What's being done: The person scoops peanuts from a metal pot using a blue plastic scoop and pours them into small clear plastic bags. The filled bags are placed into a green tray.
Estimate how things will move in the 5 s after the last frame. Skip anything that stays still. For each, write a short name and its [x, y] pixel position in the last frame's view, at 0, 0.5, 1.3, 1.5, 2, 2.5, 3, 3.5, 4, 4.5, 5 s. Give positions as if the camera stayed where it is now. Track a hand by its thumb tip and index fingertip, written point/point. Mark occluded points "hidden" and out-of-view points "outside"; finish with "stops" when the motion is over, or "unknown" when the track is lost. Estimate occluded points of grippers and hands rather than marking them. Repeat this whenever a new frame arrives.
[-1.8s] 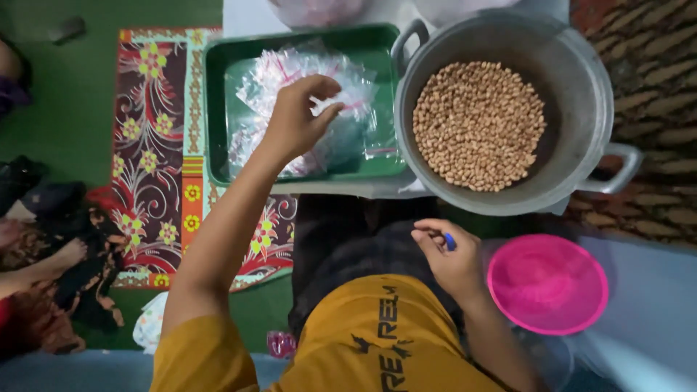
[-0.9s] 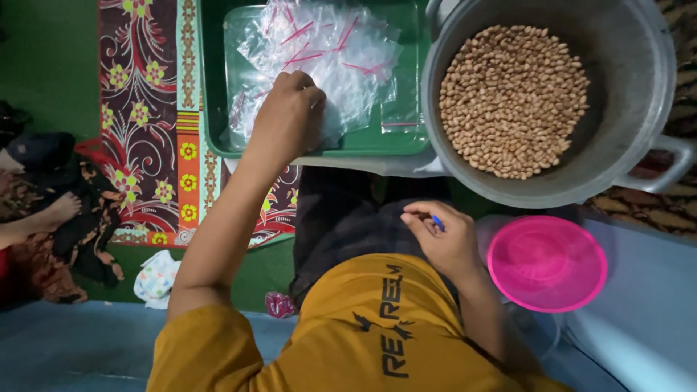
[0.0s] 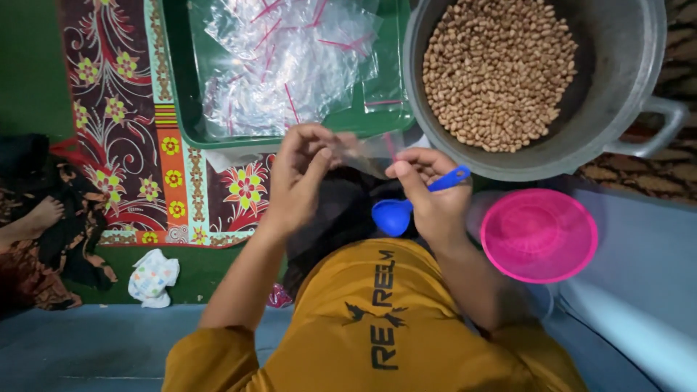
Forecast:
blue plastic scoop: [419, 198] [444, 216] [462, 215] [469, 219] [607, 127] [556, 82] [597, 73] [600, 87] [576, 99] [513, 217] [491, 210]
small clear zip bag: [368, 155] [393, 185] [400, 192] [409, 215] [422, 109] [436, 99] [465, 78] [467, 58] [466, 56] [473, 178] [442, 190]
left hand: [327, 149]/[327, 135] [382, 186]/[381, 180] [394, 206]/[397, 205] [390, 241]/[394, 225] [396, 120]/[403, 108] [416, 108]/[423, 97] [455, 87]/[455, 75] [461, 70]/[459, 38] [460, 69]/[468, 39] [477, 194]/[475, 183] [446, 195]/[446, 188]
right hand: [396, 161]/[399, 156] [401, 190]/[415, 192] [418, 197]/[422, 206] [423, 216]/[433, 222] outside/[663, 130] [600, 110]/[586, 95] [647, 122]/[634, 102] [666, 155]/[653, 130] [600, 210]/[599, 176] [459, 199]/[482, 168] [449, 187]/[449, 186]

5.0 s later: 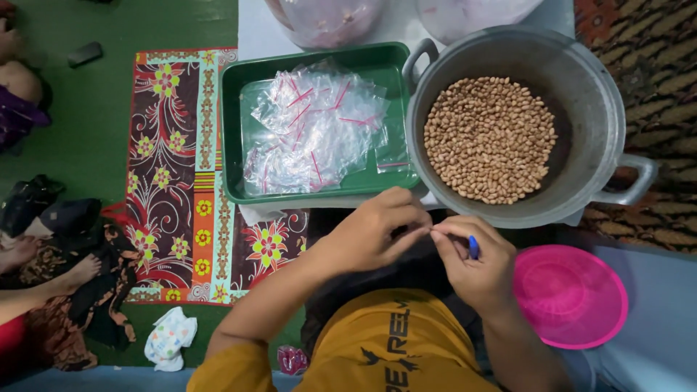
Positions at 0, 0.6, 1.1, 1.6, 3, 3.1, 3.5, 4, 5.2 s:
blue plastic scoop: [474, 248] [485, 243] [476, 245] [469, 240] [437, 234] [431, 232] [436, 227] [505, 253] [534, 148]
small clear zip bag: [429, 231] [384, 107] hidden hidden hidden hidden hidden hidden hidden
small clear zip bag: hidden hidden hidden hidden [392, 205] [394, 214] [393, 218] [385, 205] [447, 135]
left hand: [431, 234]/[431, 228] [380, 107]/[391, 98] [350, 81]/[345, 66] [335, 100]/[329, 95] [391, 228]/[387, 227] [388, 224]/[386, 225] [390, 245]/[395, 241] [379, 221]/[383, 214] [441, 141]/[440, 142]
right hand: [436, 229]/[436, 228] [446, 226]/[453, 218] [438, 229]/[441, 226] [429, 234]/[432, 234] [399, 222]/[400, 224] [404, 225]/[403, 229] [415, 234]/[416, 239] [593, 225]/[530, 228] [580, 184]/[572, 170]

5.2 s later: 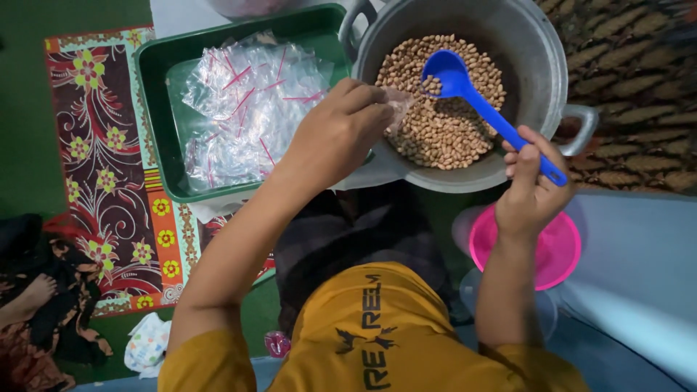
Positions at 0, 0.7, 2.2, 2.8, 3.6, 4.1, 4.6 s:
blue plastic scoop: [486, 111] [492, 107] [463, 119] [546, 268] [467, 231] [463, 235] [468, 222]
small clear zip bag: [396, 108] [393, 104] [387, 104] [396, 158] [415, 217] [409, 215] [285, 2]
left hand: [390, 115]/[390, 116] [384, 113]/[384, 118] [385, 116]/[379, 94] [398, 132]/[386, 125] [414, 217]/[418, 209] [408, 220]/[412, 213] outside
right hand: [532, 144]/[524, 129] [542, 142]/[532, 127] [507, 181]/[505, 163] [592, 293]/[564, 272] [413, 216]/[415, 213] [409, 215]/[412, 215] [427, 204]/[432, 198]

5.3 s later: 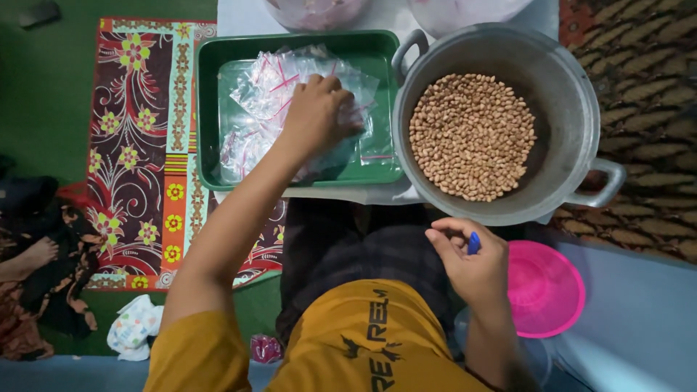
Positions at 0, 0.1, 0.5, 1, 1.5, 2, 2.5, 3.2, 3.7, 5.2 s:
blue plastic scoop: [474, 244] [474, 245] [468, 242] [467, 244] [446, 251] [440, 247] [427, 236] [530, 195] [502, 150] [495, 155]
small clear zip bag: hidden hidden hidden [324, 91] [409, 210] [385, 223] [393, 235] [354, 175] [371, 163] [426, 129]
left hand: [361, 131]/[350, 104] [353, 118]/[350, 111] [353, 121]/[341, 113] [330, 90]/[324, 84] [399, 225]/[396, 218] [396, 244]/[391, 237] [384, 258]/[394, 244] [343, 187]/[345, 181] [359, 170]/[364, 169] [422, 137]/[418, 118]
right hand: [431, 231]/[436, 228] [429, 232]/[435, 229] [426, 231]/[431, 227] [425, 234]/[429, 230] [394, 240]/[406, 228] [395, 237]/[399, 235] [404, 245]/[408, 240] [615, 230]/[587, 208] [536, 184]/[533, 169] [536, 218]/[537, 197]

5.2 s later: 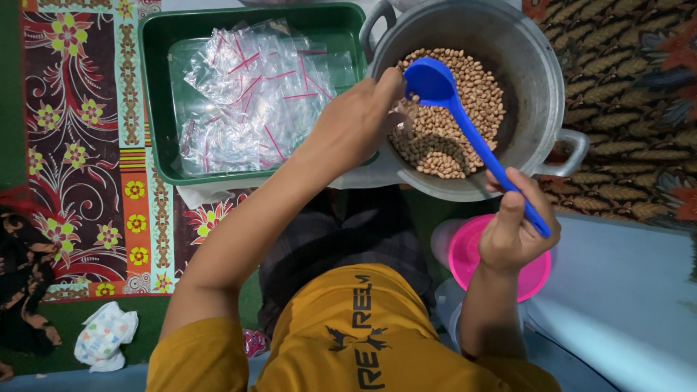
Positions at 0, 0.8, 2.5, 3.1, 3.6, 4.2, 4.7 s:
blue plastic scoop: [470, 133] [505, 144] [462, 226] [428, 231] [414, 230] [415, 225] [406, 224]
small clear zip bag: [401, 109] [414, 113] outside hidden hidden hidden hidden
small clear zip bag: hidden hidden hidden hidden [358, 188] [369, 212] [353, 205]
left hand: [396, 118]/[391, 98] [404, 110]/[397, 107] outside [290, 94]/[292, 97] [355, 185]/[347, 181] [346, 209]/[345, 204] [366, 230]/[360, 225]
right hand: [513, 194]/[512, 172] [538, 231]/[529, 200] [421, 206]/[424, 211] [390, 223]/[395, 224] [369, 236]/[395, 185] [380, 214]/[393, 206] [367, 223]/[373, 220]

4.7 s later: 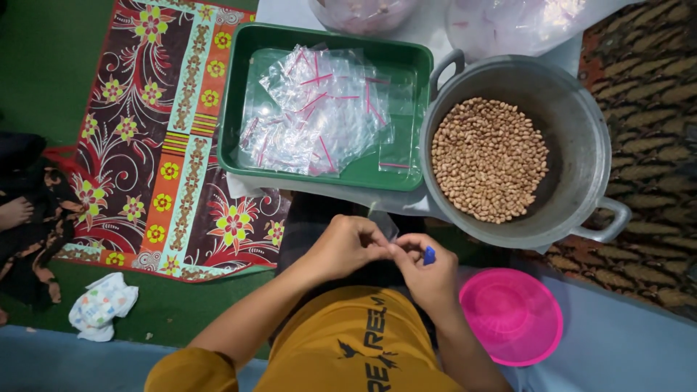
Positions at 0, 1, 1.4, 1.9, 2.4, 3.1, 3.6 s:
blue plastic scoop: [429, 256] [428, 261] [486, 281] [527, 173] [534, 184] [545, 180] [545, 179]
small clear zip bag: [382, 226] [393, 245] [388, 219] [424, 166] [445, 162] [455, 160] [451, 156]
left hand: [391, 253]/[387, 247] [382, 270]/[386, 259] [385, 230]/[385, 224] [417, 175]/[409, 173] [443, 169]/[430, 170] [451, 167]/[436, 169] [438, 160]/[428, 166]
right hand: [391, 247]/[398, 245] [404, 254]/[406, 259] [537, 276]/[493, 260] [548, 204]/[544, 189] [575, 221]/[565, 205] [584, 224]/[574, 206] [583, 223]/[574, 206]

